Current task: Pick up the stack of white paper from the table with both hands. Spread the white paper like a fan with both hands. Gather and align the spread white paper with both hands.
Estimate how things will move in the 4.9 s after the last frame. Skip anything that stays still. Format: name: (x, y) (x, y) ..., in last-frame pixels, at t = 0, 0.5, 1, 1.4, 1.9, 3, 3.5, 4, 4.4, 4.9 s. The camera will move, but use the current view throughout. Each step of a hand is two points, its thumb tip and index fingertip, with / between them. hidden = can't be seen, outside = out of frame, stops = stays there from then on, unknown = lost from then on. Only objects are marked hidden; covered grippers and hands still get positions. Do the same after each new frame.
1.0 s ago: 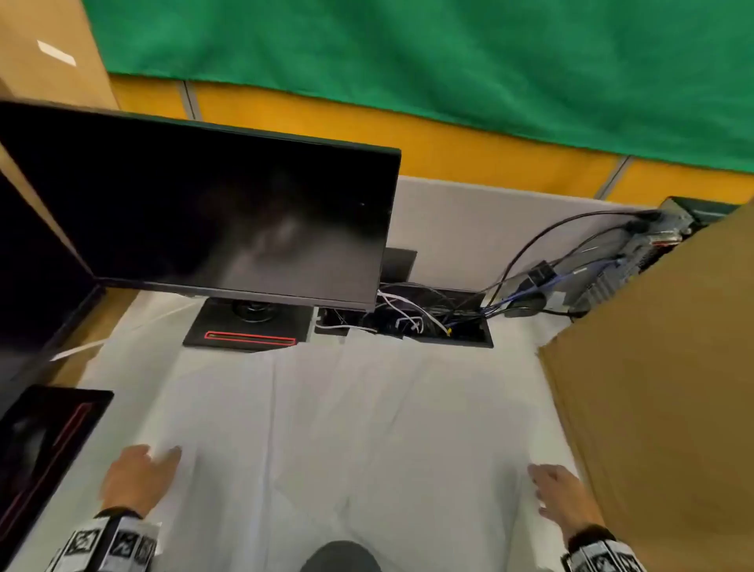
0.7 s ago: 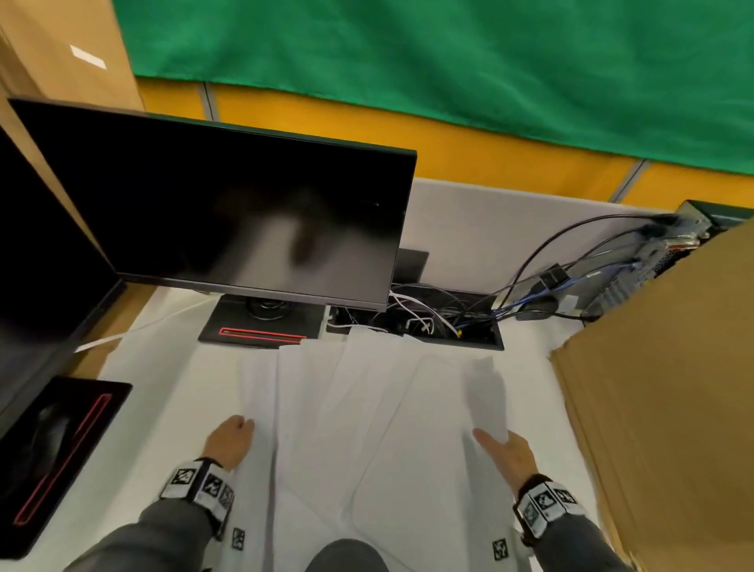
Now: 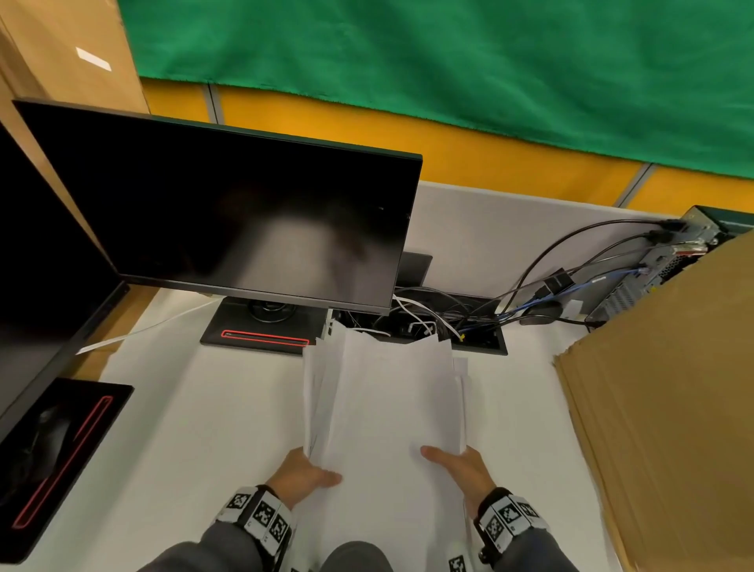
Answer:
stack of white paper: (384, 448) (412, 346) (391, 360) (376, 408) (371, 398) (375, 399) (378, 404) (380, 403) (346, 397) (358, 429)
left hand: (361, 481)/(343, 462) (330, 437)/(328, 387) (340, 391)/(330, 334) (339, 427)/(328, 375) (321, 372)/(299, 353) (295, 330)/(288, 320) (290, 327)/(283, 310) (357, 380)/(355, 366) (256, 355)/(262, 363) (289, 426)/(278, 413)
right hand: (417, 451)/(428, 443) (480, 422)/(473, 387) (441, 387)/(453, 343) (418, 430)/(428, 388) (430, 414)/(429, 378) (490, 352)/(466, 378) (499, 332)/(495, 389) (467, 331)/(458, 350) (440, 422)/(440, 395) (427, 446)/(432, 428)

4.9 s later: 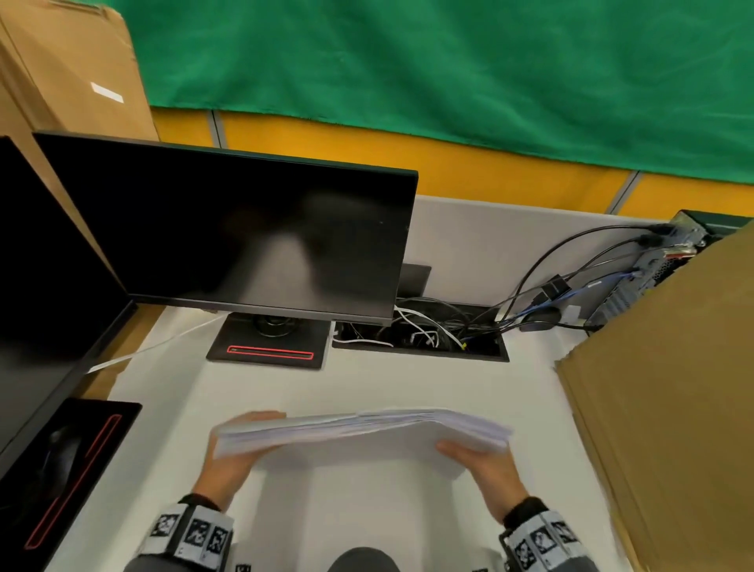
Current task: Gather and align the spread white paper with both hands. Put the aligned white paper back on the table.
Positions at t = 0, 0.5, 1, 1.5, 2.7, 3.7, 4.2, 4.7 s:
stack of white paper: (365, 436) (369, 426) (368, 418) (370, 421) (383, 388) (380, 392) (383, 396) (382, 402)
left hand: (298, 436)/(287, 423) (297, 427)/(286, 407) (267, 370)/(266, 376) (253, 373)/(260, 370) (340, 375)/(344, 372) (353, 416)/(341, 388) (315, 339)/(309, 332) (288, 318)/(303, 353)
right hand: (434, 450)/(437, 433) (447, 436)/(445, 421) (477, 383)/(472, 401) (496, 378)/(482, 403) (411, 400)/(415, 379) (416, 411)/(419, 401) (453, 358)/(453, 353) (484, 328)/(453, 366)

